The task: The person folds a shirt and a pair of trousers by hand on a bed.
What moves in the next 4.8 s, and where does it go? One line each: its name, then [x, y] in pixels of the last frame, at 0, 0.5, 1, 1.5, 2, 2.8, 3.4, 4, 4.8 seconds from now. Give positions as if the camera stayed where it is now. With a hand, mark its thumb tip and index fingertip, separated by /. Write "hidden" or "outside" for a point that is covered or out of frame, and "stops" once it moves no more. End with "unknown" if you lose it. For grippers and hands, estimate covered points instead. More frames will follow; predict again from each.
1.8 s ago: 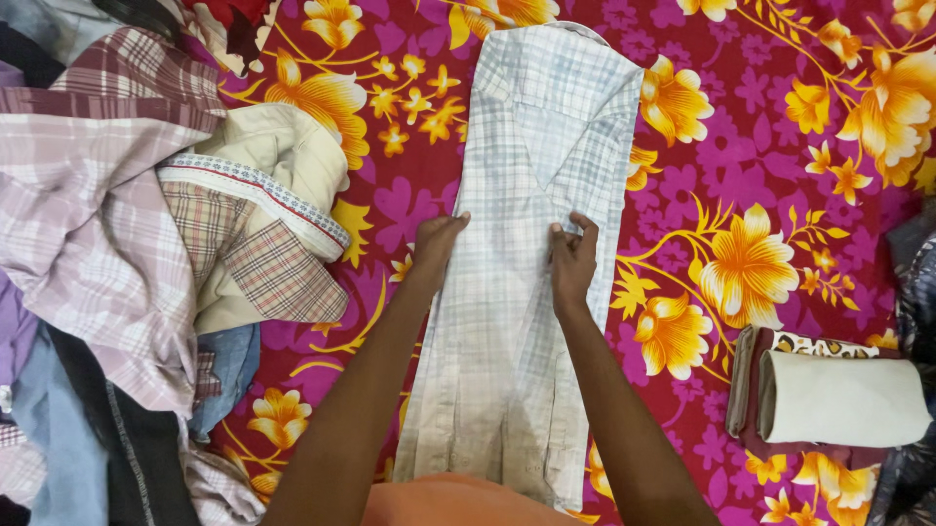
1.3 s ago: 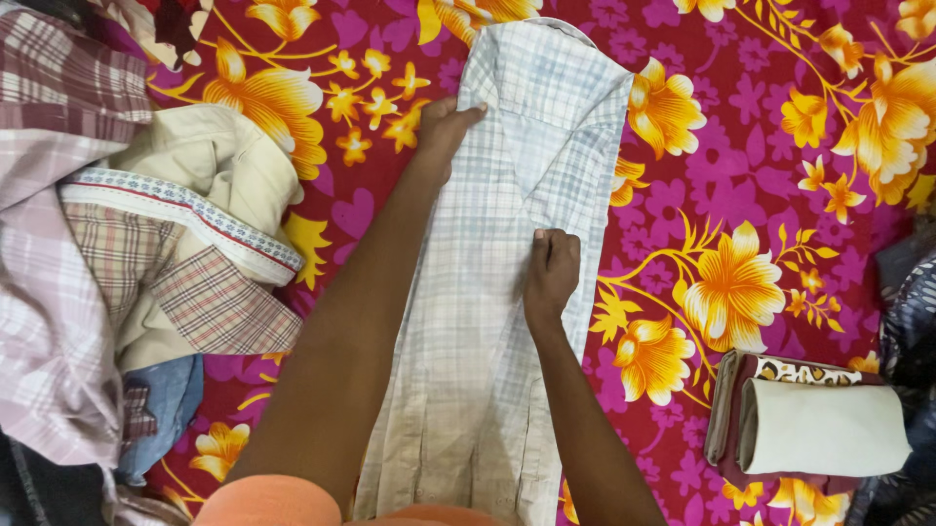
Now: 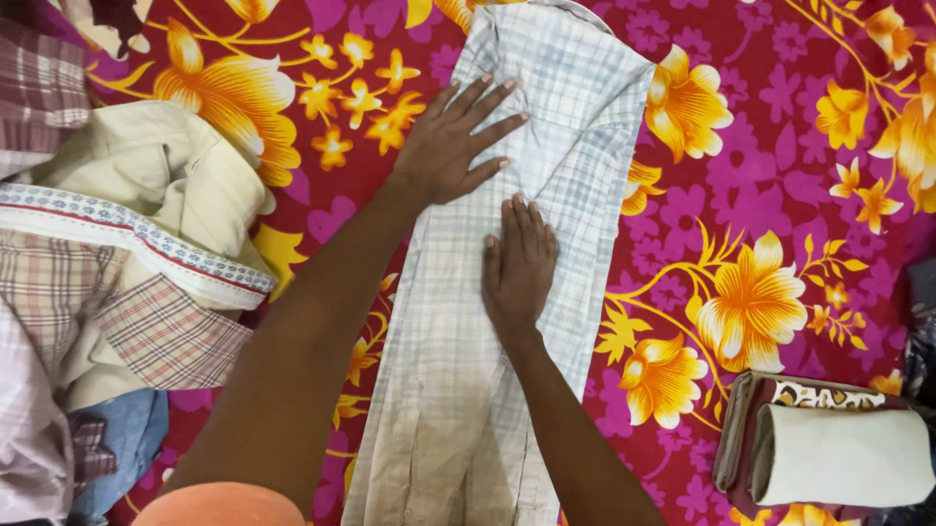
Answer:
left hand: [507, 162]/[525, 114] [516, 103]/[518, 30] [506, 173]/[466, 122] [526, 127]/[495, 67] [493, 164]/[477, 114] [436, 234]/[425, 187] [435, 231]/[428, 184] [432, 227]/[427, 182] [430, 232]/[416, 189]
right hand: [492, 237]/[509, 203] [493, 231]/[509, 195] [500, 231]/[511, 198] [504, 229]/[514, 194] [506, 225]/[518, 192] [498, 219]/[510, 176] [510, 273]/[545, 238] [455, 307]/[486, 269] [499, 332]/[518, 298]

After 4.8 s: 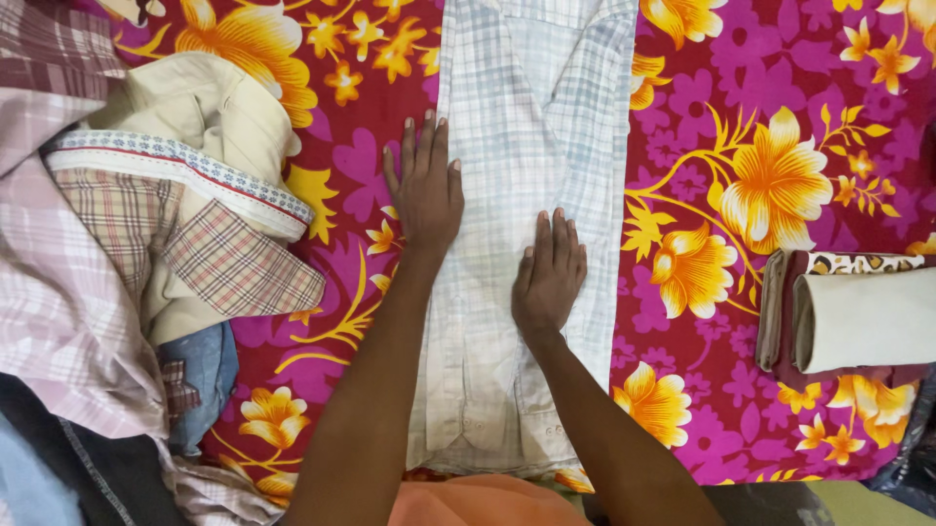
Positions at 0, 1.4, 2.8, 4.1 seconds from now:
white and light blue plaid shirt: [519, 205] [519, 205] [539, 217] [550, 140]
left hand: [452, 156]/[434, 115] [483, 263]/[473, 218] [450, 375]/[417, 354] [450, 233]/[448, 238]
right hand: [529, 245]/[543, 212] [495, 264]/[500, 221] [587, 400]/[614, 380] [640, 255]/[630, 262]

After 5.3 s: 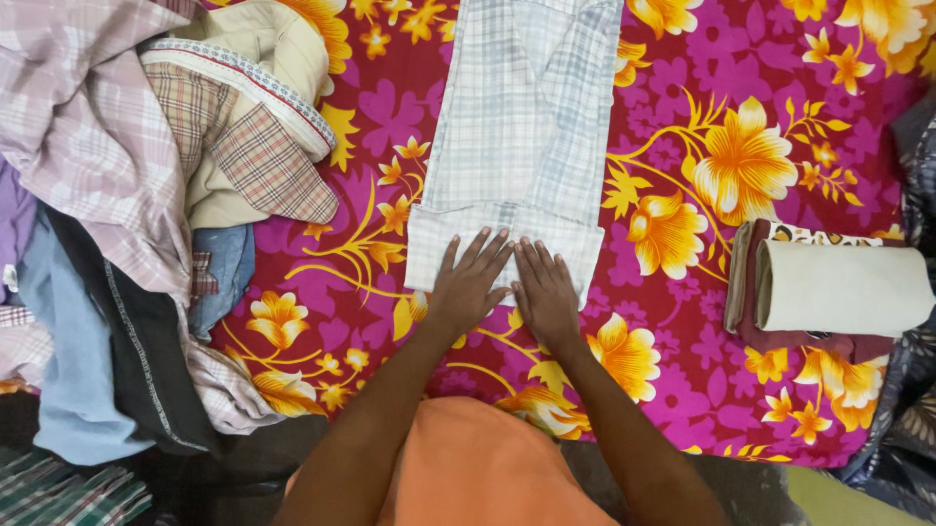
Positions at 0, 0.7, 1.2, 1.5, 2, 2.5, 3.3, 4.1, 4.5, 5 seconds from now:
white and light blue plaid shirt: [524, 139] [524, 139] [524, 139] [524, 139] [524, 139] [527, 136] [528, 154] [529, 201] [507, 229] [514, 175]
left hand: [506, 291]/[509, 244] [504, 294]/[505, 253] [474, 312]/[495, 267] [470, 284]/[490, 240] [443, 232]/[409, 198] [435, 225]/[418, 218] [430, 259]/[417, 239] [416, 289]/[417, 276] [398, 308]/[390, 306] [418, 183]/[420, 192]
right hand: [512, 285]/[517, 247] [518, 240]/[530, 201] [498, 269]/[498, 235] [494, 264]/[500, 229] [547, 252]/[572, 220] [599, 240]/[602, 236] [567, 290]/[584, 269] [610, 329]/[594, 306] [599, 331]/[605, 312] [615, 219]/[613, 216]

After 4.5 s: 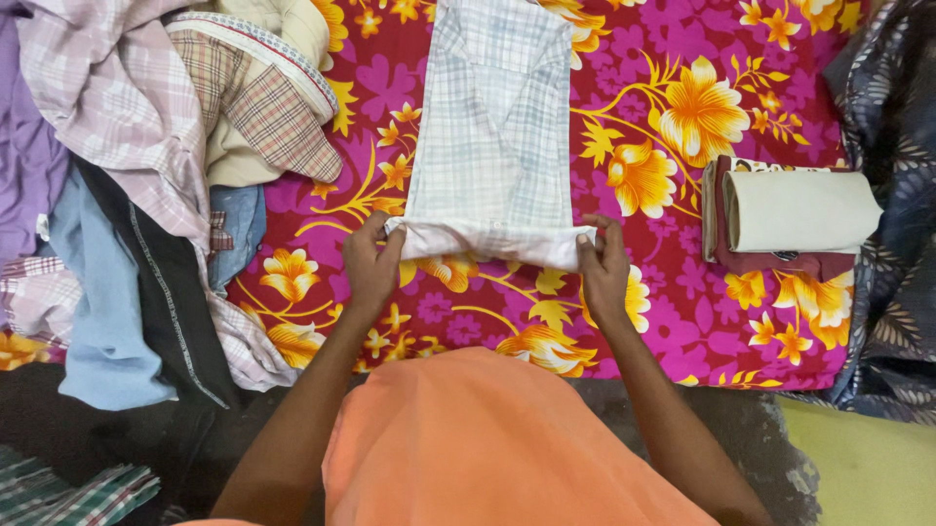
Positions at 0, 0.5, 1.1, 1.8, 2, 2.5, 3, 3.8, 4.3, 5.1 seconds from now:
white and light blue plaid shirt: [493, 139] [497, 113] [501, 101] [494, 109] [492, 106] [490, 108] [494, 92] [494, 92] [499, 100] [493, 103]
left hand: [400, 227]/[392, 229] [411, 125]/[413, 136] [429, 167]/[419, 166] [416, 155]/[411, 176] [417, 141]/[422, 145] [416, 124]/[418, 121] [461, 131]/[453, 99] [458, 144]/[451, 111] [402, 169]/[400, 165] [405, 166]/[388, 152]
right hand: [584, 238]/[588, 222] [589, 152]/[588, 152] [565, 190]/[572, 189] [568, 186]/[567, 189] [563, 179]/[559, 180] [567, 149]/[564, 148] [533, 136]/[547, 114] [535, 146]/[552, 117] [577, 178]/[584, 165] [565, 186]/[579, 179]

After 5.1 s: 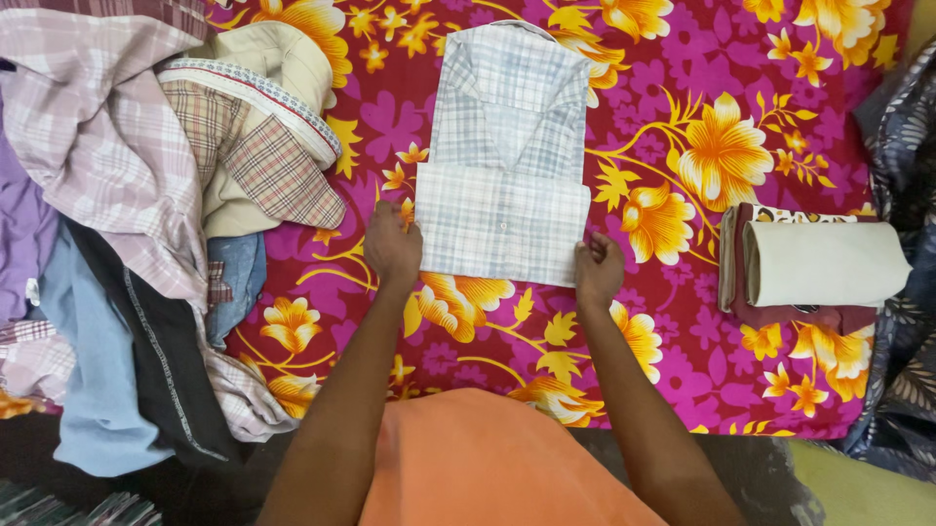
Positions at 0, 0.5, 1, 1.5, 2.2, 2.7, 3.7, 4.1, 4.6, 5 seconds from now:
white and light blue plaid shirt: [506, 158] [511, 161] [511, 161] [511, 161] [511, 161] [511, 161] [500, 259] [512, 245] [506, 234] [504, 235]
left hand: [414, 226]/[397, 211] [478, 228]/[471, 191] [459, 193]/[460, 160] [502, 226]/[507, 191] [500, 208]/[494, 168] [470, 296]/[443, 239] [437, 306]/[426, 306] [428, 200]/[423, 189] [425, 254]/[416, 246] [427, 254]/[417, 251]
right hand: [581, 243]/[595, 235] [530, 221]/[543, 188] [546, 189]/[566, 155] [509, 217]/[522, 184] [516, 203]/[531, 167] [538, 304]/[567, 256] [591, 311]/[590, 311] [609, 222]/[606, 229] [582, 259]/[584, 260] [583, 260]/[584, 259]

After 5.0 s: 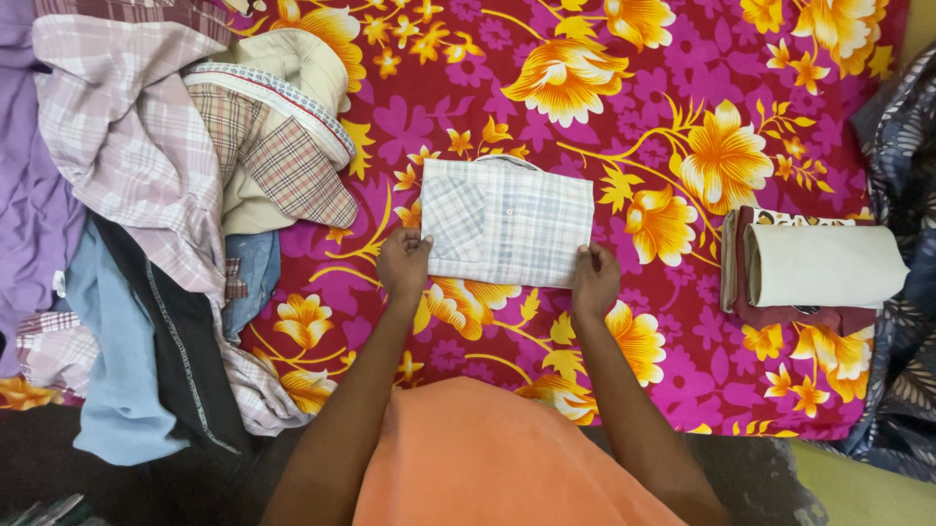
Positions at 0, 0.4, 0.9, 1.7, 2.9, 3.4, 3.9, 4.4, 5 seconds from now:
white and light blue plaid shirt: [506, 222] [507, 214] [506, 219] [508, 222] [510, 216] [510, 216] [510, 216] [499, 215] [508, 174]
left hand: [430, 238]/[421, 236] [431, 236]/[421, 235] [424, 195]/[414, 196] [439, 199]/[424, 194] [503, 209]/[491, 171] [498, 204]/[489, 171] [487, 194]/[473, 162] [452, 179]/[450, 155] [434, 174]/[447, 154]
right hand: [583, 247]/[584, 247] [583, 253]/[580, 255] [587, 220]/[592, 216] [585, 204]/[594, 199] [548, 172]/[567, 147] [503, 220]/[521, 187] [511, 202]/[534, 172] [532, 191]/[553, 168] [565, 197]/[573, 176]

